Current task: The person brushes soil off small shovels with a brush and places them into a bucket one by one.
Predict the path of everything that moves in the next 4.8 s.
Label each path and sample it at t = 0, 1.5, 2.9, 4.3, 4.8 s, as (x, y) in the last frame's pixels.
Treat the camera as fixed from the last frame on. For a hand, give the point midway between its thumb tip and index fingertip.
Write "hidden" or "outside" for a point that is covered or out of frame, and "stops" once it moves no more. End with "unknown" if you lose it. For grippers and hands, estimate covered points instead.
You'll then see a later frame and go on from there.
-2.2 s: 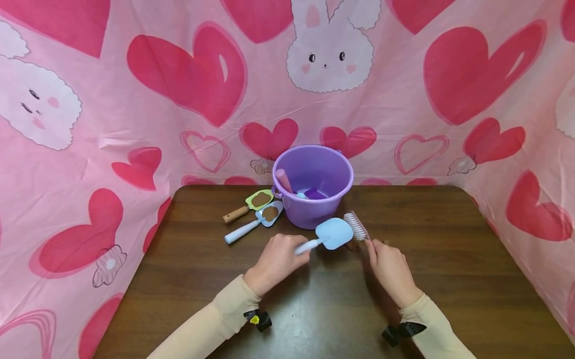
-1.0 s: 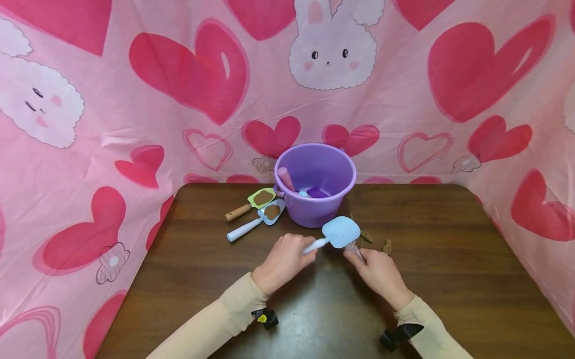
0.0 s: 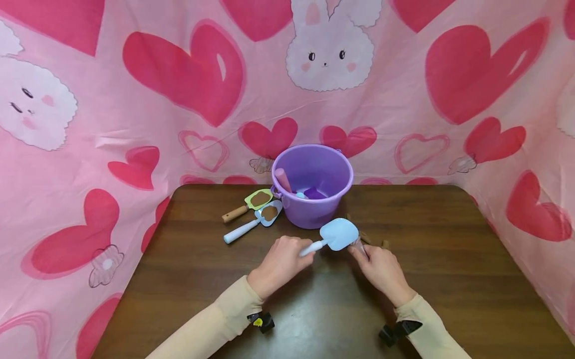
pink scrub brush: (358, 245) (351, 253) (356, 250) (346, 253) (358, 245)

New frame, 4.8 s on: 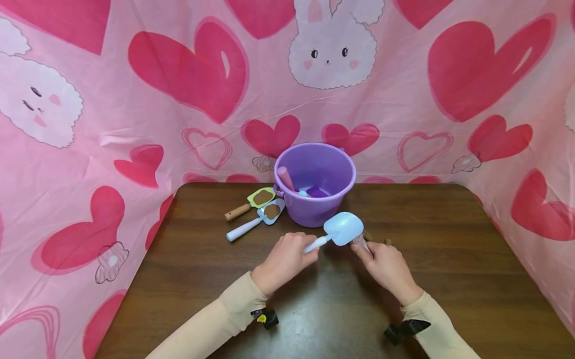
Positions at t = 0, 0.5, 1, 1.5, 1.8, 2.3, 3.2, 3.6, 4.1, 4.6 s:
light blue square shovel: (338, 231) (339, 228) (337, 233) (342, 231) (338, 233) (341, 235) (321, 199) (319, 184) (316, 189) (316, 191)
pink scrub brush: (361, 243) (350, 248) (367, 237) (356, 248) (371, 231) (358, 249) (368, 237) (361, 245) (360, 248) (356, 248)
left hand: (314, 254) (316, 250) (313, 255) (320, 253) (315, 256) (317, 257) (302, 224) (306, 199) (310, 188) (301, 194)
right hand: (362, 257) (352, 263) (369, 255) (358, 261) (375, 253) (362, 263) (375, 258) (375, 258) (375, 263) (373, 264)

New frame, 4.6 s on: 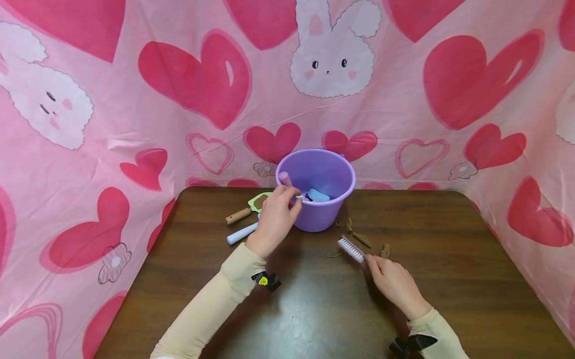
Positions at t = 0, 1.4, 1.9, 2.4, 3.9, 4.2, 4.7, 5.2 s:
light blue pointed shovel: (243, 232) (268, 219) (268, 222) (282, 239) (328, 241) stops
pink scrub brush: (355, 252) (353, 259) (353, 258) (347, 256) (343, 244) (338, 245) (346, 243) (341, 245)
left hand: (301, 198) (248, 235) (252, 239) (260, 255) (311, 252) stops
right hand: (371, 267) (367, 270) (367, 271) (364, 269) (356, 262) stops

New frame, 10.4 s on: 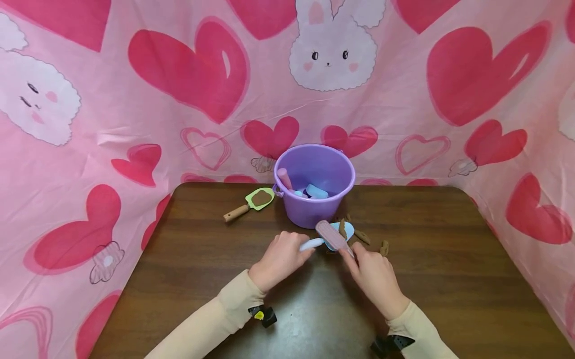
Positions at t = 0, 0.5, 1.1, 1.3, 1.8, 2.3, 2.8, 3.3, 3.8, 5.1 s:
pink scrub brush: (334, 238) (350, 233) (340, 235) (354, 231) (338, 240) (351, 237) (360, 233) (354, 244) (341, 255) (358, 241)
right hand: (351, 257) (363, 254) (355, 254) (367, 251) (356, 259) (366, 256) (373, 251) (359, 263) (345, 269) (363, 258)

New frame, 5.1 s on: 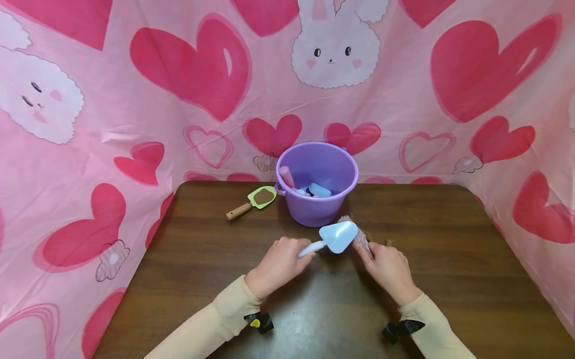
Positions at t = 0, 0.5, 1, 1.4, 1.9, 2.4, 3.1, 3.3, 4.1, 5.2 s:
light blue pointed shovel: (333, 238) (334, 235) (334, 234) (332, 236) (334, 215) (320, 178) (317, 191) (314, 191) (318, 189) (318, 189)
pink scrub brush: (361, 240) (352, 250) (353, 248) (363, 233) (359, 244) (353, 250) (350, 249) (351, 249) (346, 249) (344, 259)
left hand: (313, 258) (315, 253) (314, 253) (312, 254) (305, 231) (303, 194) (311, 189) (305, 190) (243, 205) (242, 218)
right hand: (366, 258) (355, 264) (356, 263) (371, 255) (367, 262) (363, 269) stops

